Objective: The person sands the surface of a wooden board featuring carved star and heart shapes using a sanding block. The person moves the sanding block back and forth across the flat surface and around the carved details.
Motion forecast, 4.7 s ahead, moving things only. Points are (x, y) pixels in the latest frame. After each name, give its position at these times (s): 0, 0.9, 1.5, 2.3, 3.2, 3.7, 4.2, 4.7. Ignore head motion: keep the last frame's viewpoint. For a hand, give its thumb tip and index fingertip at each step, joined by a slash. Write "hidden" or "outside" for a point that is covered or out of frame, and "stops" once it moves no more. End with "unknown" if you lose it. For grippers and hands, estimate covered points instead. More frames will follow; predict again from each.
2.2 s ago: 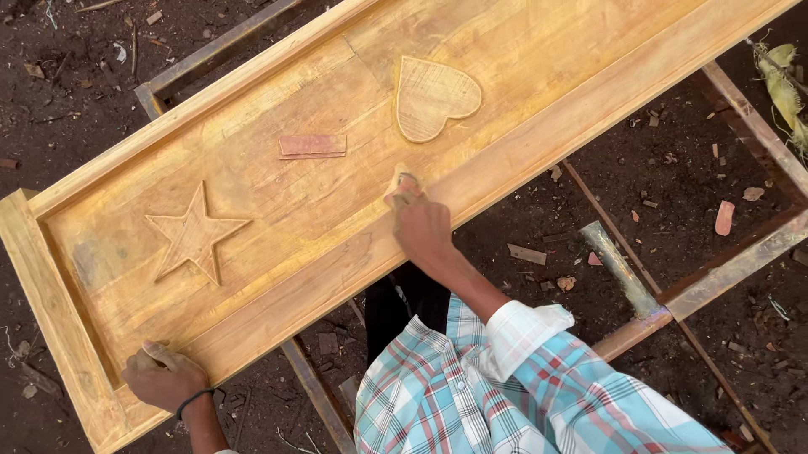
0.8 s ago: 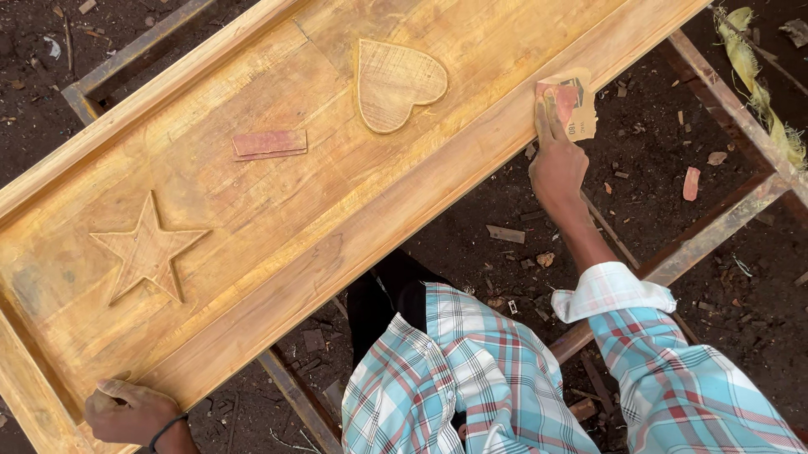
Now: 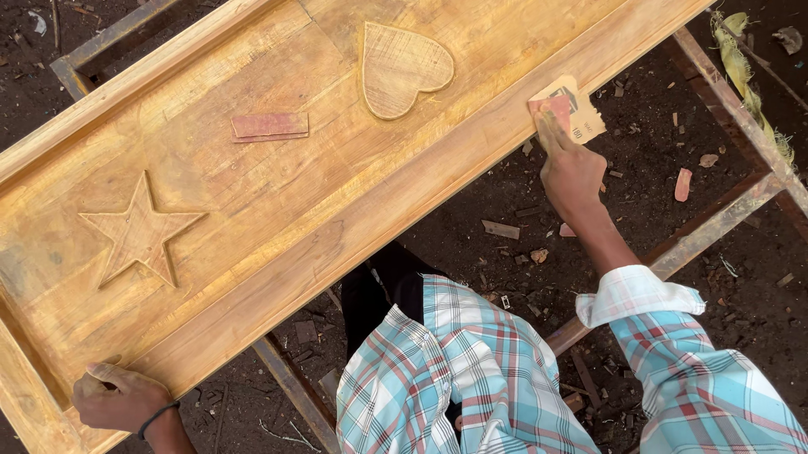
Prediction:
folded red and tan sandpaper: (566, 111) (498, 162) (231, 340) (551, 99) (450, 123) (530, 68) (515, 81) (503, 84)
left hand: (90, 373)/(122, 384) (87, 377)/(121, 388) (74, 387)/(111, 382) (73, 381)/(107, 381) (74, 385)/(104, 391) (85, 379)/(114, 389) (90, 375)/(110, 382) (89, 374)/(104, 379)
right hand: (547, 152)/(532, 117) (484, 207)/(472, 163) (256, 377)/(227, 360) (534, 135)/(514, 107) (485, 130)/(478, 122) (553, 86)/(557, 78) (518, 90)/(516, 84) (495, 104)/(511, 94)

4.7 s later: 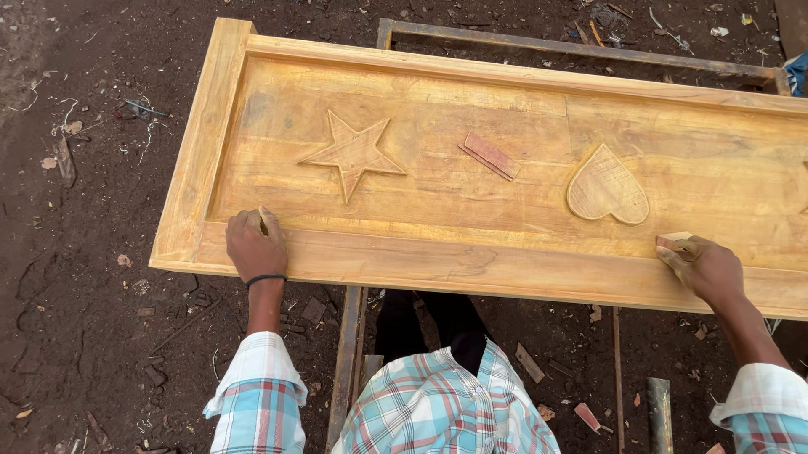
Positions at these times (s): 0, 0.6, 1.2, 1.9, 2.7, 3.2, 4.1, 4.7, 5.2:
folded red and tan sandpaper: (674, 243) (577, 232) (391, 220) (608, 231) (441, 223) (462, 220) (407, 208) (639, 235) (716, 248)
left hand: (264, 208)/(262, 219) (265, 209)/(263, 222) (266, 206)/(266, 222) (270, 206)/(267, 225) (267, 203)/(267, 223) (265, 200)/(265, 218) (251, 192)/(254, 213) (257, 202)/(254, 214) (289, 209)/(281, 215)
right hand: (658, 252)/(672, 255) (555, 234)/(561, 226) (344, 230)/(360, 227) (572, 245)/(589, 224) (397, 229)/(409, 227) (429, 240)/(444, 229) (367, 217)/(380, 222) (621, 238)/(632, 250) (704, 258)/(708, 258)

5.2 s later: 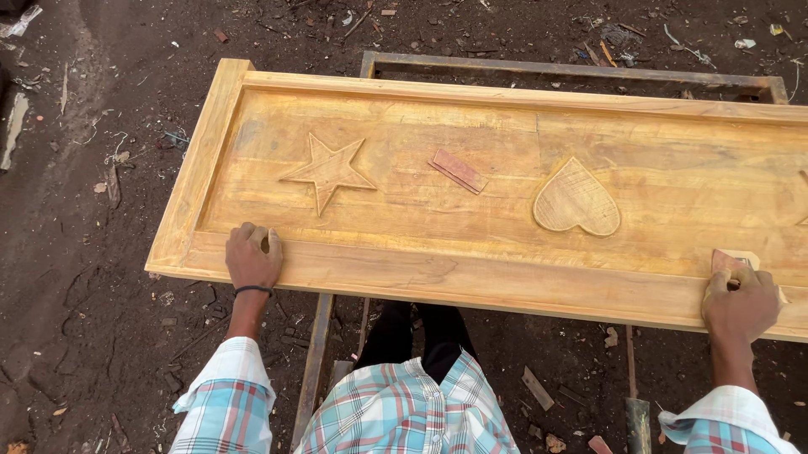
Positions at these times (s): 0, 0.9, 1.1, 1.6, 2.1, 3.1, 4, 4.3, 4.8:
left hand: (276, 231)/(271, 237) (600, 282)/(588, 265) (552, 262)/(539, 261) (416, 247)/(409, 248) (259, 228)/(254, 230) (481, 269)/(474, 252) (183, 223)/(144, 216) (180, 210)/(132, 200) (193, 206)/(152, 202)

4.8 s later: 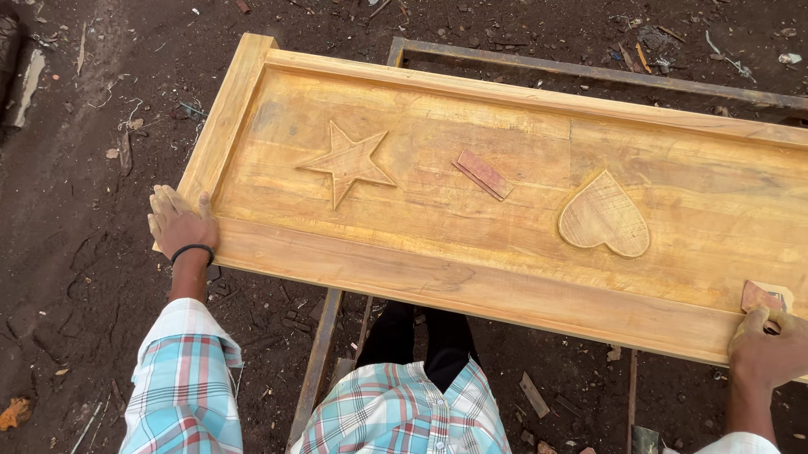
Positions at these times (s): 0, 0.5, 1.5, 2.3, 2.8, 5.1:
left hand: (207, 198)/(167, 190) (219, 209)/(180, 196) (325, 247)/(283, 224) (530, 283)/(502, 236) (346, 242)/(311, 217) (234, 168)/(208, 147)

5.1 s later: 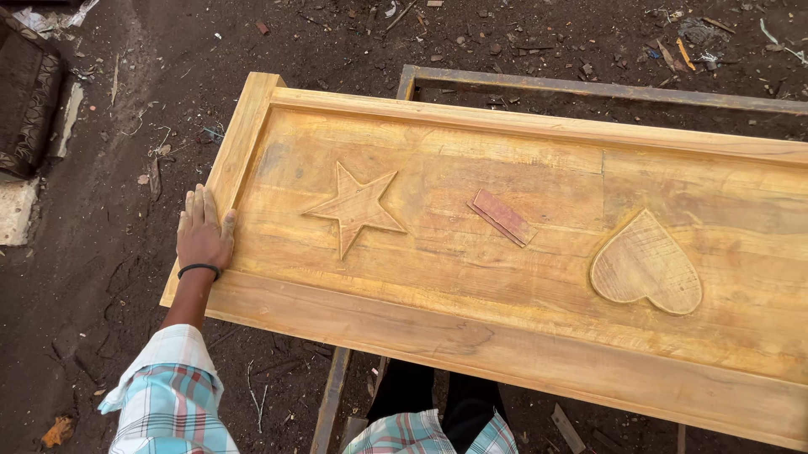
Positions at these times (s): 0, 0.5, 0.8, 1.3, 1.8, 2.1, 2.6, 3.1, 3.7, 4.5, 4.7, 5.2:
left hand: (231, 210)/(204, 187) (229, 240)/(197, 219) (235, 251)/(198, 231) (306, 281)/(264, 255) (560, 345)/(538, 283) (711, 372)/(696, 306) (708, 346)/(680, 287) (554, 325)/(529, 269) (239, 259)/(207, 236) (564, 337)/(543, 280) (680, 374)/(666, 311) (591, 364)/(574, 302)

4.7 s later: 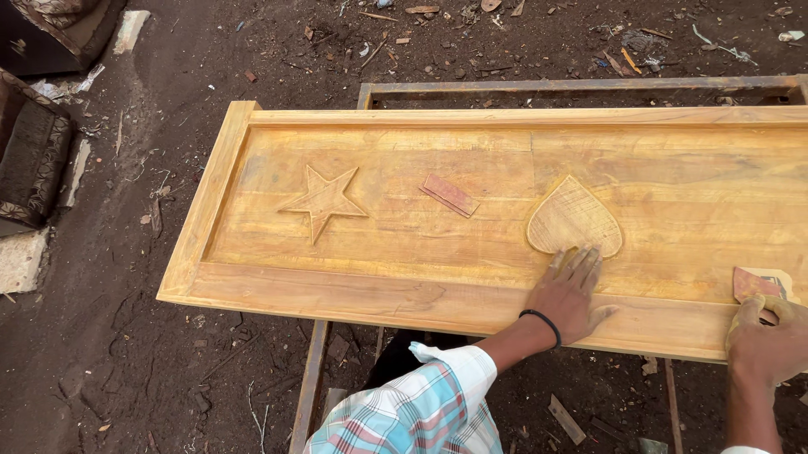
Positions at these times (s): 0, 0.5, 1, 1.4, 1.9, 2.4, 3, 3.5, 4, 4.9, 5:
folded red and tan sandpaper: (761, 286) (758, 287) (759, 286) (761, 291) (690, 287) (520, 267) (317, 264) (422, 267) (604, 284) (450, 259) (544, 264)
left hand: (614, 308)/(598, 256) (535, 306)/(518, 257) (277, 249)/(245, 228) (264, 247)/(235, 230) (261, 245)/(240, 233) (260, 244)/(244, 234) (263, 247)/(249, 237) (262, 247)/(252, 237) (262, 247)/(252, 239) (256, 239)/(249, 230) (257, 239)/(250, 230)
right hand: (753, 314)/(756, 311) (755, 315)/(756, 313) (755, 314)/(756, 312) (744, 308)/(755, 312) (667, 293)/(676, 292) (492, 278)/(512, 271) (297, 283)/(302, 269) (422, 289)/(420, 278) (609, 305)/(599, 289) (450, 280)/(448, 268) (545, 282)/(538, 269)

